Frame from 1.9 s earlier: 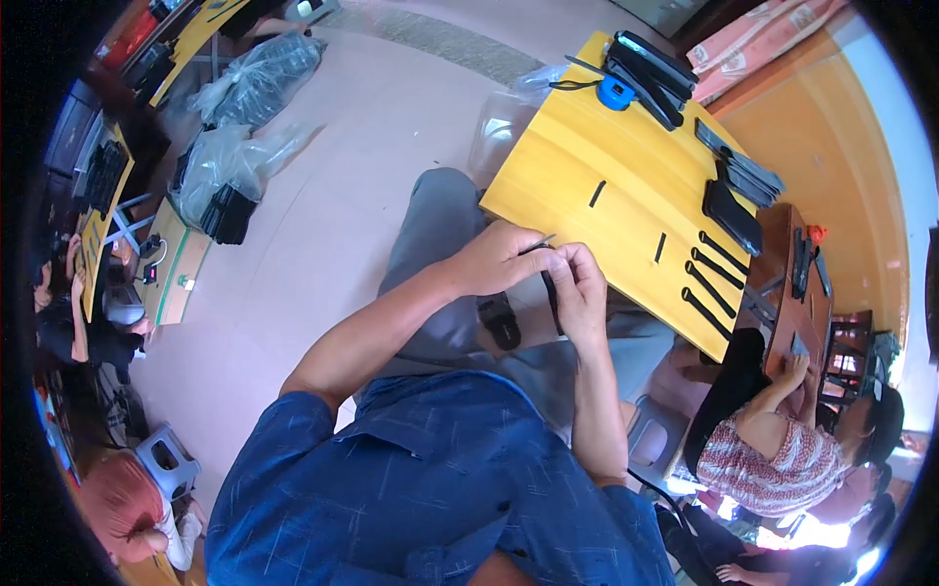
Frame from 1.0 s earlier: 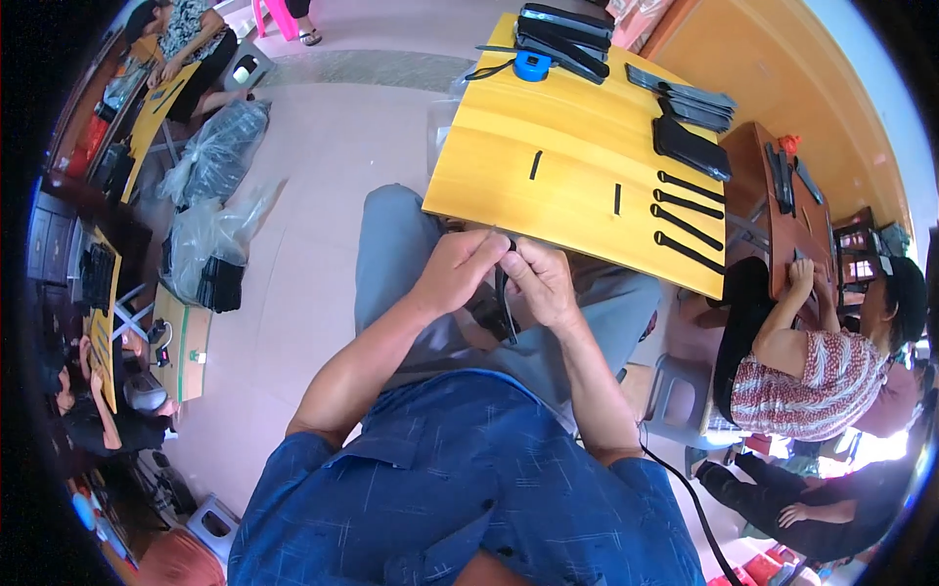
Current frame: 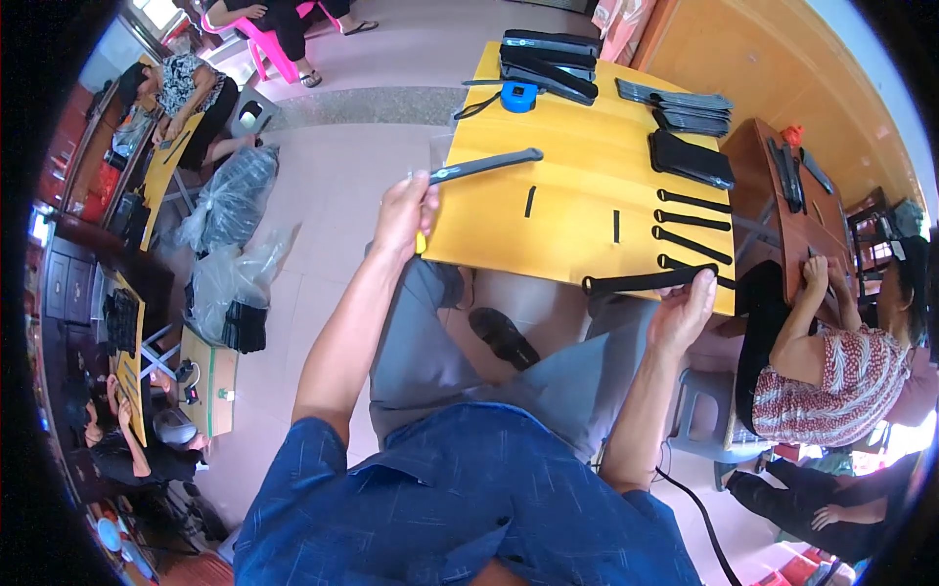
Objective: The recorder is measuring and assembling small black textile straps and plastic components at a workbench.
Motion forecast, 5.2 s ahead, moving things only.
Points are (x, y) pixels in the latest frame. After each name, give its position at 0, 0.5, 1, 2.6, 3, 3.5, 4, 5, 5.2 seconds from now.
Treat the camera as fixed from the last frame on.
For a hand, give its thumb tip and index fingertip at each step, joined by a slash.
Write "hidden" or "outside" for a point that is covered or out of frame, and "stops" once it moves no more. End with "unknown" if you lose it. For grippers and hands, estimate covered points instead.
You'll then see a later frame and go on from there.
yellow-handled screwdriver: (421, 239) (447, 177) hidden (530, 135) stops
gray and black strap with logo: (484, 164) (522, 126) (519, 116) stops
gray and black strap with logo: (650, 280) (643, 288) (621, 285) (557, 306) (552, 263) (562, 215) stops
left hand: (420, 168)/(432, 190) (479, 125)/(473, 143) (509, 156)/(509, 155) (531, 298)/(536, 306) (507, 252)/(504, 259) (511, 198)/(507, 209) (514, 195)/(504, 203) stops
right hand: (714, 273)/(697, 258) (700, 278)/(685, 270) (680, 270)/(665, 263) (602, 296)/(592, 298) (617, 265)/(610, 266) (626, 220)/(621, 220) stops

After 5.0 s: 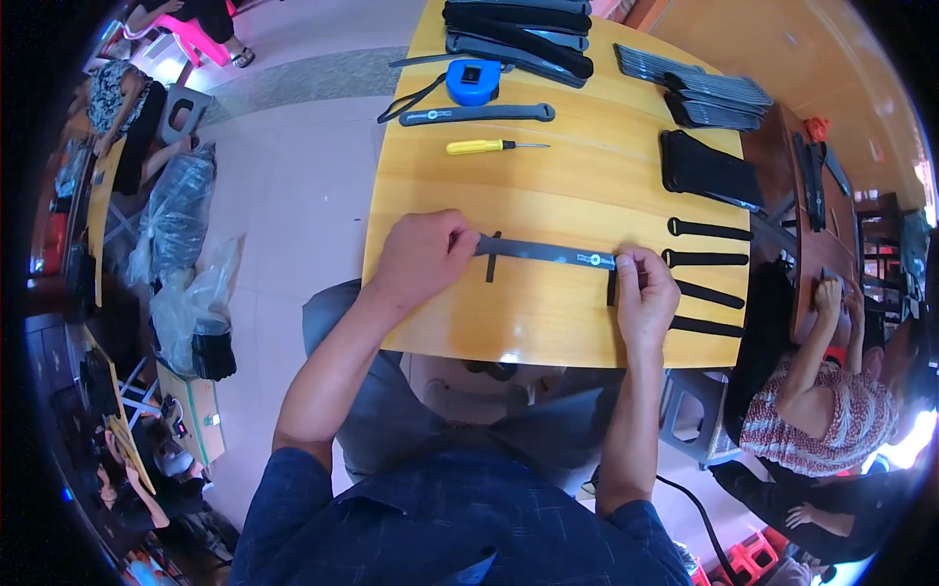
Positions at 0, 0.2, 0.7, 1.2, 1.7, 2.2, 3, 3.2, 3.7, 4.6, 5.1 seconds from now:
gray and black strap with logo: (701, 327) (701, 327) (701, 327) (701, 327) (701, 327) (701, 327) (701, 327) (701, 327) (701, 327) (544, 357) (541, 308)
left hand: (473, 236)/(461, 243) (474, 234)/(461, 240) (471, 232)/(459, 239) (473, 231)/(458, 236) (484, 288)/(481, 245) (498, 294)/(487, 231) (489, 272)/(478, 215) (468, 263)/(451, 210) (505, 377)/(512, 338) (527, 385)/(522, 378) (460, 291)/(458, 298)
right hand: (624, 258)/(625, 257) (623, 257)/(625, 258) (623, 257)/(624, 257) (622, 254)/(624, 254) (556, 270)/(580, 236) (548, 287)/(584, 238) (559, 274)/(602, 229) (573, 280)/(615, 235) (639, 346)/(665, 319) (556, 370)/(555, 360) (589, 339)/(587, 331)

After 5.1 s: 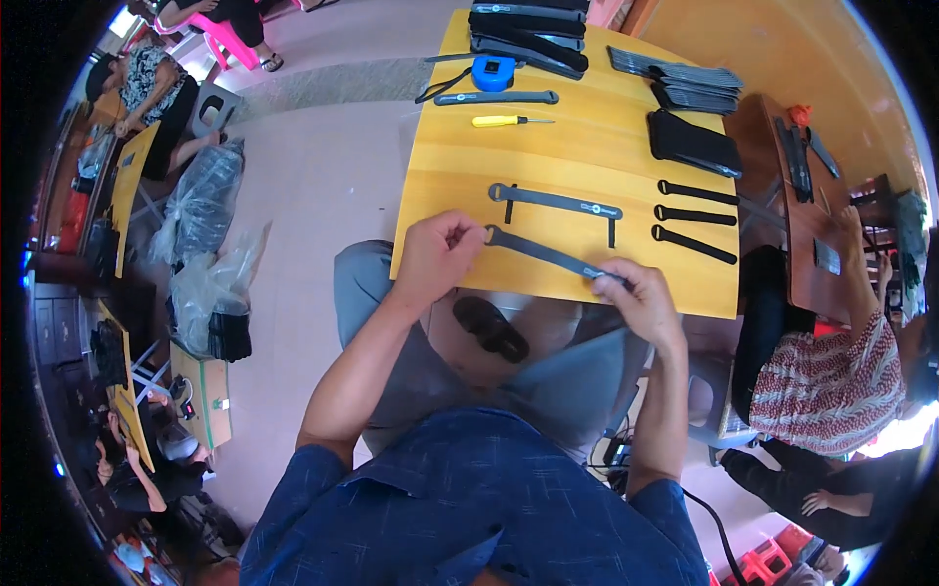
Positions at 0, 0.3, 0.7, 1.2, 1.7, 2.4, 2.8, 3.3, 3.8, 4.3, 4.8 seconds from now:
gray and black strap with logo: (552, 256) (554, 225) (554, 218) (556, 220) (556, 212) (559, 217) (558, 214) stops
left hand: (482, 233)/(480, 241) (480, 211)/(476, 218) (484, 206)/(477, 214) (491, 205)/(482, 212) (492, 204)/(481, 214) (495, 203)/(484, 214) (493, 201)/(484, 210) stops
right hand: (596, 282)/(594, 278) (618, 236)/(610, 237) (622, 221)/(620, 226) (625, 224)/(623, 230) unknown

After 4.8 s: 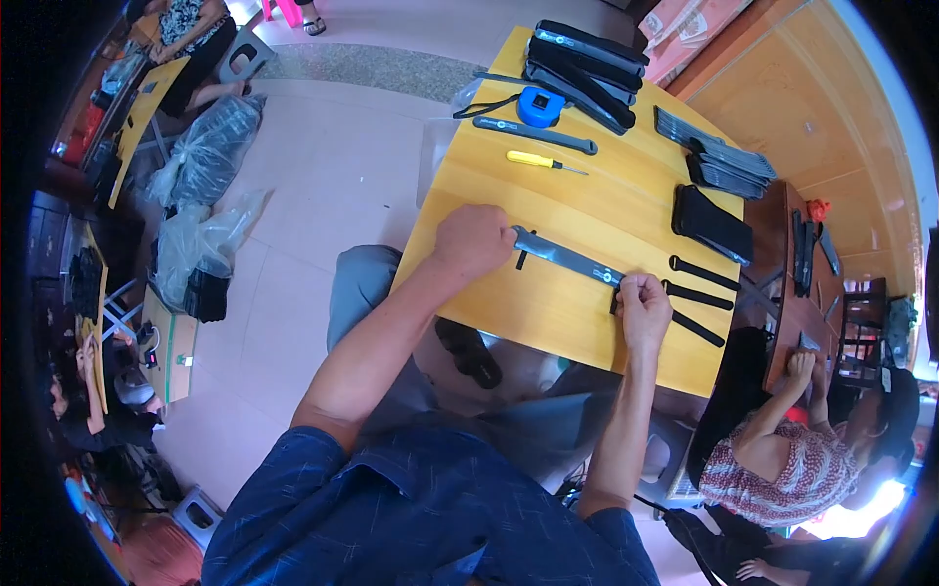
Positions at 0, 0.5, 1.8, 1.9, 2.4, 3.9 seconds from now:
left hand: (509, 234)/(495, 238) (513, 234)/(498, 236) (519, 305)/(513, 245) (519, 304)/(513, 245) (525, 307)/(525, 251) (533, 347)/(553, 297)
right hand: (627, 275)/(622, 284) (625, 278)/(626, 285) (563, 303)/(579, 263) (562, 304)/(579, 264) (563, 304)/(584, 267) (643, 332)/(673, 310)

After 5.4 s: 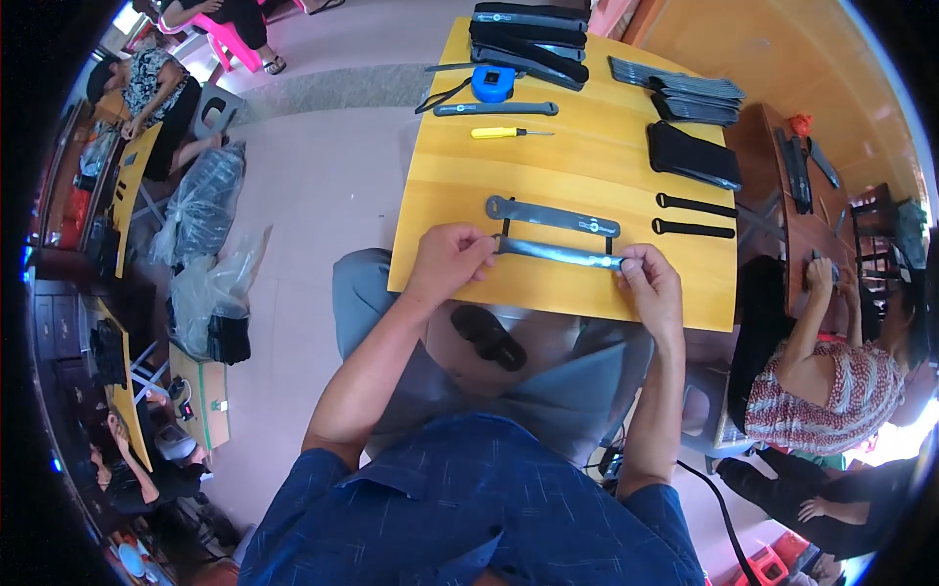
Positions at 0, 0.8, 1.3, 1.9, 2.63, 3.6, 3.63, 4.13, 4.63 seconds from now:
gray and black strap with logo: (558, 253) (554, 240) (553, 237) (553, 235) (555, 233) (553, 231) (553, 231) (553, 229) (550, 223)
left hand: (492, 241)/(492, 252) (488, 221)/(477, 229) (483, 219)/(475, 226) (487, 217)/(480, 225) (490, 215)/(484, 222) (487, 216)/(479, 222) (487, 215)/(480, 222) (489, 215)/(479, 221) (472, 251)/(468, 249)
right hand: (624, 261)/(620, 259) (626, 240)/(623, 240) (623, 238)/(619, 238) (624, 235)/(621, 238) (625, 236)/(622, 239) (620, 236)/(621, 241) (620, 236)/(621, 241) (619, 234)/(623, 238) (602, 247)/(610, 237)

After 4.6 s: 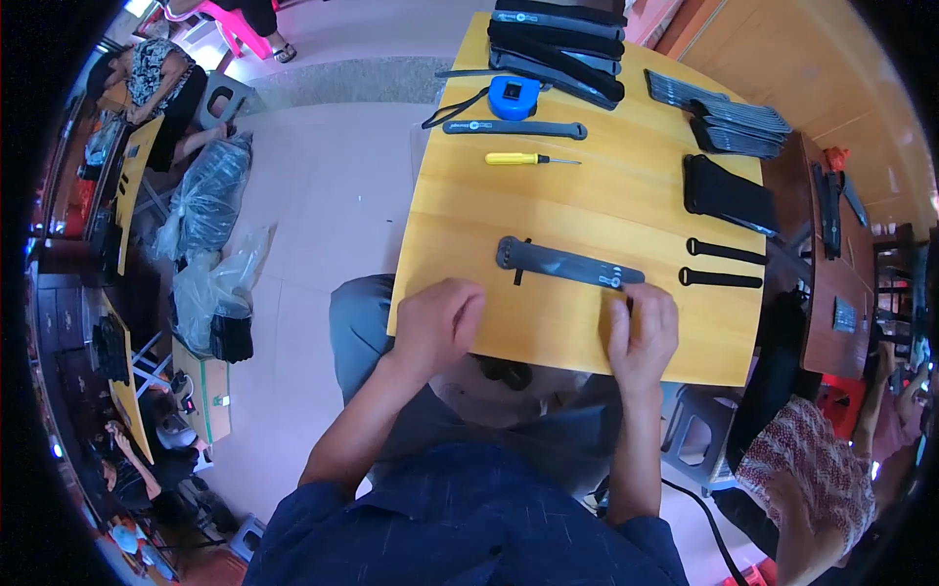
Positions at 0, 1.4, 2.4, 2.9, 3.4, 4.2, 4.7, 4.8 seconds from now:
left hand: (478, 297)/(474, 294) (520, 339)/(513, 331) (527, 328)/(519, 325) (524, 324)/(518, 322) (512, 324)/(508, 320) (506, 326)/(507, 320) (499, 260)/(488, 259) (506, 259)/(494, 258)
right hand: (621, 300)/(630, 290) (585, 318)/(590, 297) (591, 303)/(596, 286) (591, 300)/(597, 284) (601, 297)/(611, 279) (548, 264)/(551, 254) (554, 253)/(542, 245) (554, 254)/(543, 246)

